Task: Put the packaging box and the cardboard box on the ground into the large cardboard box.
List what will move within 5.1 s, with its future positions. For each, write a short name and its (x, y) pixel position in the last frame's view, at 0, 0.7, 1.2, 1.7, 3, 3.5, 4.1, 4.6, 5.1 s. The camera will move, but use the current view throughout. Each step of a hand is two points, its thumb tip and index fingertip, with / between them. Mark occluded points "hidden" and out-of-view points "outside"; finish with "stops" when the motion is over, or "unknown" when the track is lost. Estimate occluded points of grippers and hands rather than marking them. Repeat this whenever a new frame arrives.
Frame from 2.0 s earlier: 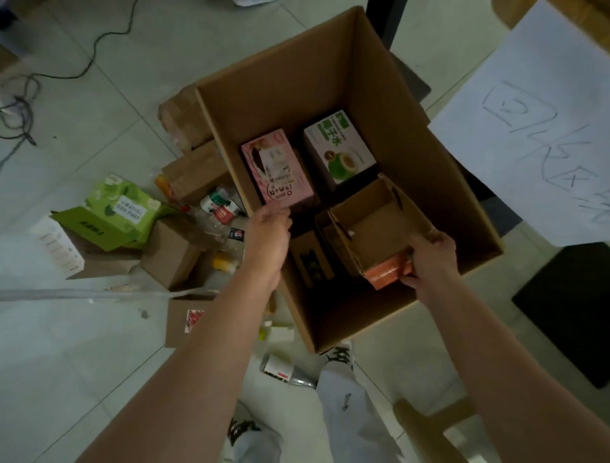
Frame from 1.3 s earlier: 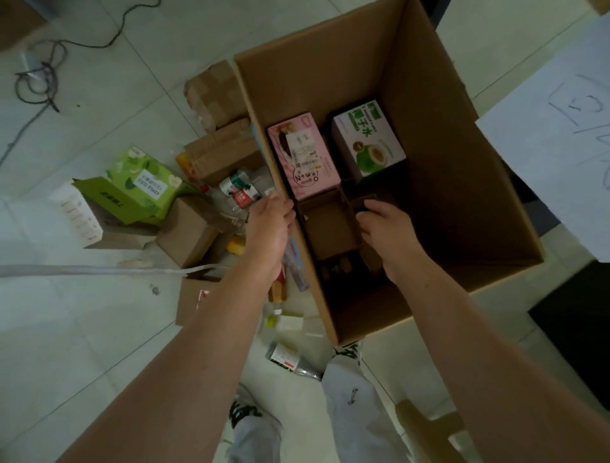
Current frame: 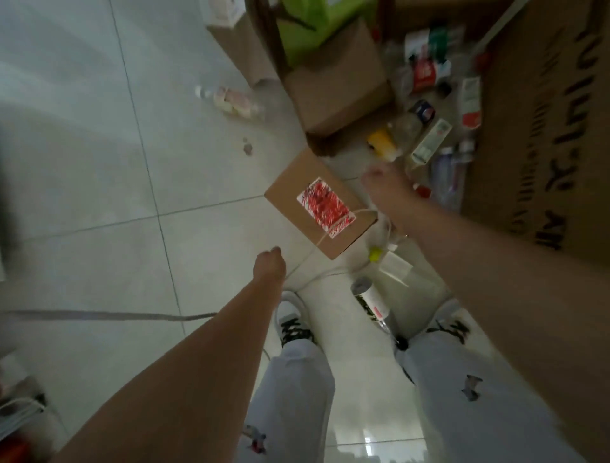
brown cardboard box with red sticker: (319, 203) (294, 184) (499, 9) hidden outside outside stops
left hand: (277, 249)/(277, 256) (240, 206)/(269, 203) outside unknown
right hand: (361, 177)/(358, 176) (314, 215)/(316, 203) outside unknown

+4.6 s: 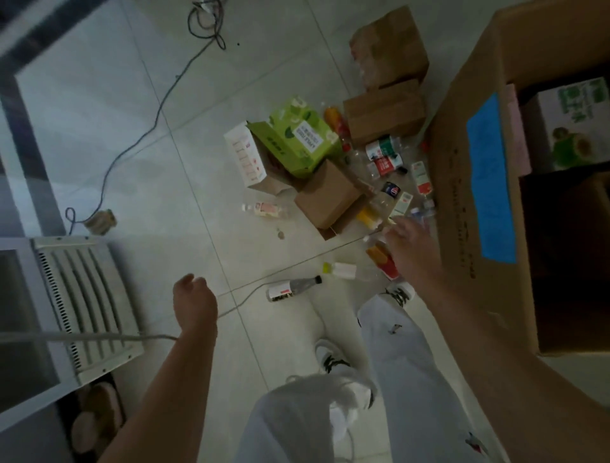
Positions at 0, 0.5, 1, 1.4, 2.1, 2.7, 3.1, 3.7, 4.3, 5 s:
plain brown cardboard box: (330, 197) (330, 197) (330, 197) (337, 192) (367, 197) outside outside outside outside outside
left hand: (202, 282)/(197, 277) (218, 286)/(227, 286) (292, 183)/(286, 179) (313, 190)/(314, 180) (335, 184)/(327, 179) outside outside (587, 83)/(578, 75) (397, 57)/(402, 49) (259, 146)/(268, 138)
right hand: (387, 228)/(389, 216) (339, 207)/(344, 197) (350, 198)/(355, 197) (336, 199)/(336, 204) (352, 192)/(358, 199) outside outside outside (461, 65)/(466, 54) (274, 164)/(277, 161)

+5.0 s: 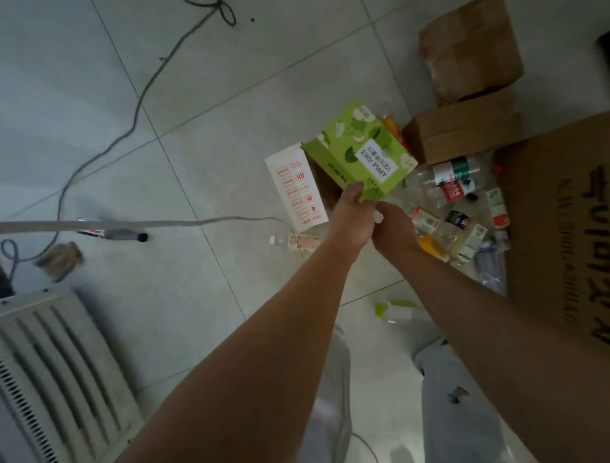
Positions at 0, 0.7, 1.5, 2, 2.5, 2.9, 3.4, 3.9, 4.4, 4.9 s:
green apple juice carton: (360, 156) (374, 154) (457, 210) outside outside outside outside stops
large cardboard box with blue label: (562, 224) (562, 224) (562, 224) (562, 224) (562, 224) outside outside outside (589, 207) (589, 207)
left hand: (374, 205)/(377, 187) (334, 228)/(333, 212) (411, 258)/(361, 253) outside outside outside outside outside (531, 190)/(521, 188) (245, 243)/(236, 240)
right hand: (370, 218)/(367, 210) (379, 193)/(389, 191) outside outside outside outside outside outside outside (361, 251)/(367, 243)

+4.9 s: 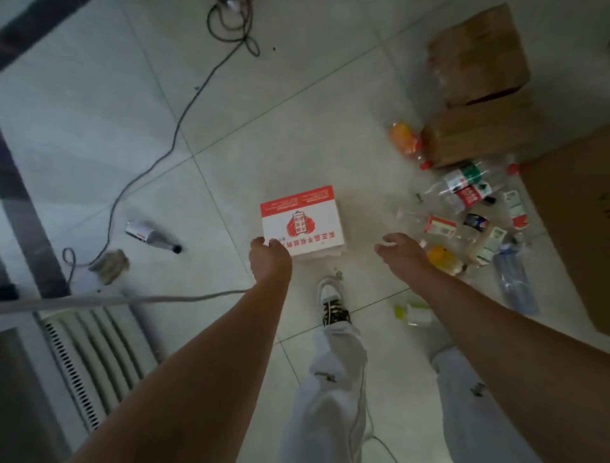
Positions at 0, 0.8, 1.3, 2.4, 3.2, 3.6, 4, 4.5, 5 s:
white and red printed packaging box: (302, 224) (309, 220) (407, 164) outside outside stops
left hand: (269, 242)/(261, 240) (276, 245)/(275, 249) (350, 184)/(319, 174) outside outside (307, 332)/(292, 309) unknown
right hand: (373, 247)/(379, 241) (336, 233)/(339, 234) (456, 155)/(454, 146) outside unknown

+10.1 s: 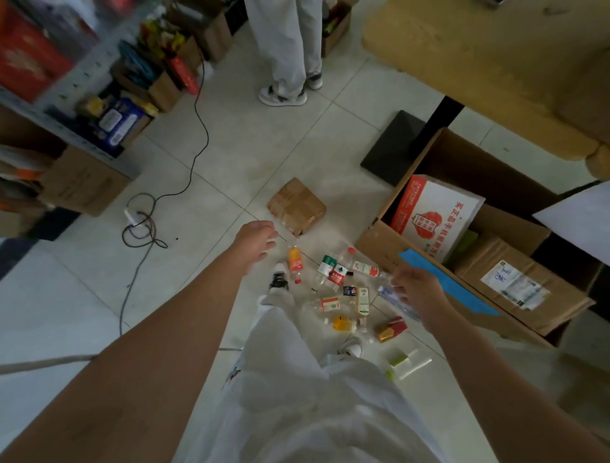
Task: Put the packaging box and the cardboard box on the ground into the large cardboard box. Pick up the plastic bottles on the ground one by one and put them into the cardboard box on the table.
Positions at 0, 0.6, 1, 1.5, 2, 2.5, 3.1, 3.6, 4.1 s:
worn taped brown cardboard box: (296, 206) (296, 206) (296, 206) (298, 209) (304, 178) (469, 196) (448, 206) (442, 207) hidden
left hand: (272, 228)/(275, 225) (255, 207)/(259, 202) (284, 215)/(283, 219) (298, 215)/(292, 219) (298, 200)/(303, 196) (446, 206)/(442, 201) (422, 218)/(399, 204) (360, 244)/(362, 243) (274, 377)/(279, 371)
right hand: (394, 280)/(392, 274) (332, 236)/(332, 235) (313, 200)/(323, 196) (307, 217)/(313, 214) (314, 189)/(336, 179) (475, 207)/(499, 201) (460, 239)/(464, 227) (380, 237)/(376, 230) (291, 351)/(287, 341)

